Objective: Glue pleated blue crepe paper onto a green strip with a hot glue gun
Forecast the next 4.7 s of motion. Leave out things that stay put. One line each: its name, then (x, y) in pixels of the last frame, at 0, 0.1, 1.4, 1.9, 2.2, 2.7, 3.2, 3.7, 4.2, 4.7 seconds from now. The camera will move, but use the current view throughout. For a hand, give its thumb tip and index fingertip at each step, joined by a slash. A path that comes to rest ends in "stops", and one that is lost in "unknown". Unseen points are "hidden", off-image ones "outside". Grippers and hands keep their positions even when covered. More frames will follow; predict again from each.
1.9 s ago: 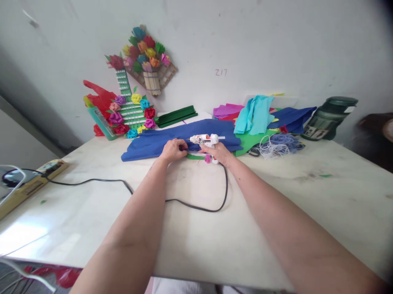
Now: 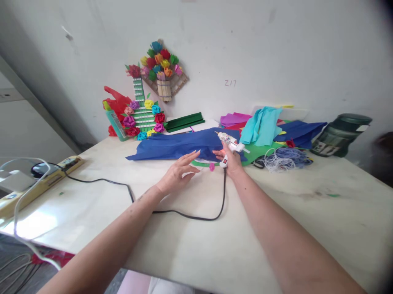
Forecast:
pleated blue crepe paper sheet: (181, 145) (181, 145) (181, 145) (181, 145) (181, 145) (186, 146) stops
left hand: (195, 173)/(201, 174) (197, 171)/(204, 173) (206, 158)/(204, 144) (206, 155)/(205, 145) (206, 155)/(206, 146) (205, 161)/(206, 155) (206, 160)/(207, 156) stops

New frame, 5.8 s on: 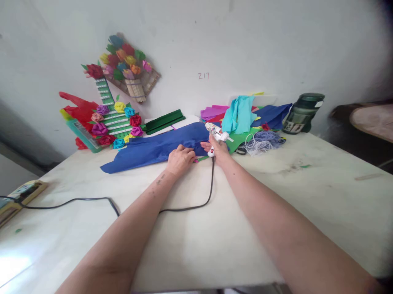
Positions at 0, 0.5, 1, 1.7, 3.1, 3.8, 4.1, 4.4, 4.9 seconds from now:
white hot glue gun: (217, 133) (216, 132) (244, 125) hidden (286, 162) stops
left hand: (195, 158)/(194, 158) (192, 155)/(191, 157) (192, 153)/(194, 145) (192, 154)/(193, 154) (188, 153)/(189, 154) (186, 154)/(187, 154) (184, 152)/(185, 152) (184, 151)/(185, 151) (183, 154)/(185, 152)
right hand: (209, 134)/(207, 137) (209, 134)/(206, 137) (233, 128)/(239, 131) unknown

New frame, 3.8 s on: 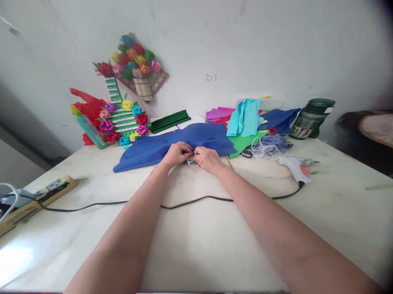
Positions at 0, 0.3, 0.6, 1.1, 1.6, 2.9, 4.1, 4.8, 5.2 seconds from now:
small pink paper piece: (204, 163) (204, 163) (204, 163) (204, 163) (204, 163) (204, 163) (198, 157) stops
right hand: (194, 159)/(195, 162) (197, 157)/(195, 158) (198, 156)/(198, 159) (198, 155)/(198, 157) (198, 156)/(197, 156) (205, 153)/(201, 150) (202, 156)/(201, 157) (197, 155)/(197, 153) (200, 170)/(198, 170)

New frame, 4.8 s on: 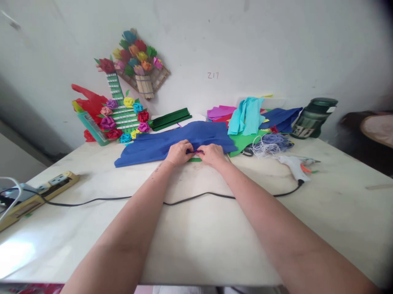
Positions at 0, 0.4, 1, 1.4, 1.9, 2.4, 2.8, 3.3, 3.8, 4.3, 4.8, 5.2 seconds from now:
right hand: (198, 153)/(198, 151) (201, 168)/(198, 168) (200, 152)/(199, 153) (203, 151)/(202, 152) (215, 159)/(211, 159) (207, 153)/(205, 155) (203, 152)/(201, 154) (218, 152)/(216, 153) (221, 154)/(218, 153) (223, 151)/(218, 151) (230, 156)/(224, 155) (221, 152)/(223, 150)

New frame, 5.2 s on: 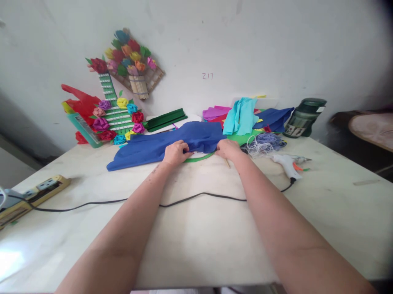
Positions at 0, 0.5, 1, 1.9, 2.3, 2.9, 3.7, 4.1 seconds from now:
right hand: (217, 153)/(218, 151) (214, 151)/(216, 152) (216, 152)/(215, 153) (199, 151)/(199, 151) (199, 151)/(199, 148) (199, 151)/(198, 150) (210, 152)/(207, 151) (204, 152)/(203, 151)

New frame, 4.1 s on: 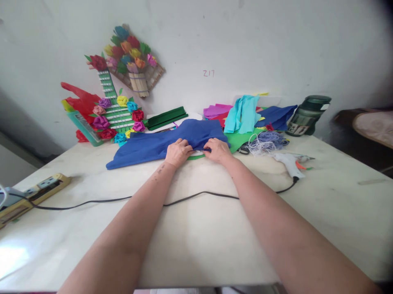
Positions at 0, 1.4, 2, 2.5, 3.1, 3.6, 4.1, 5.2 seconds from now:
left hand: (194, 151)/(190, 152) (194, 151)/(190, 150) (193, 150)/(188, 153) (188, 152)/(187, 151) stops

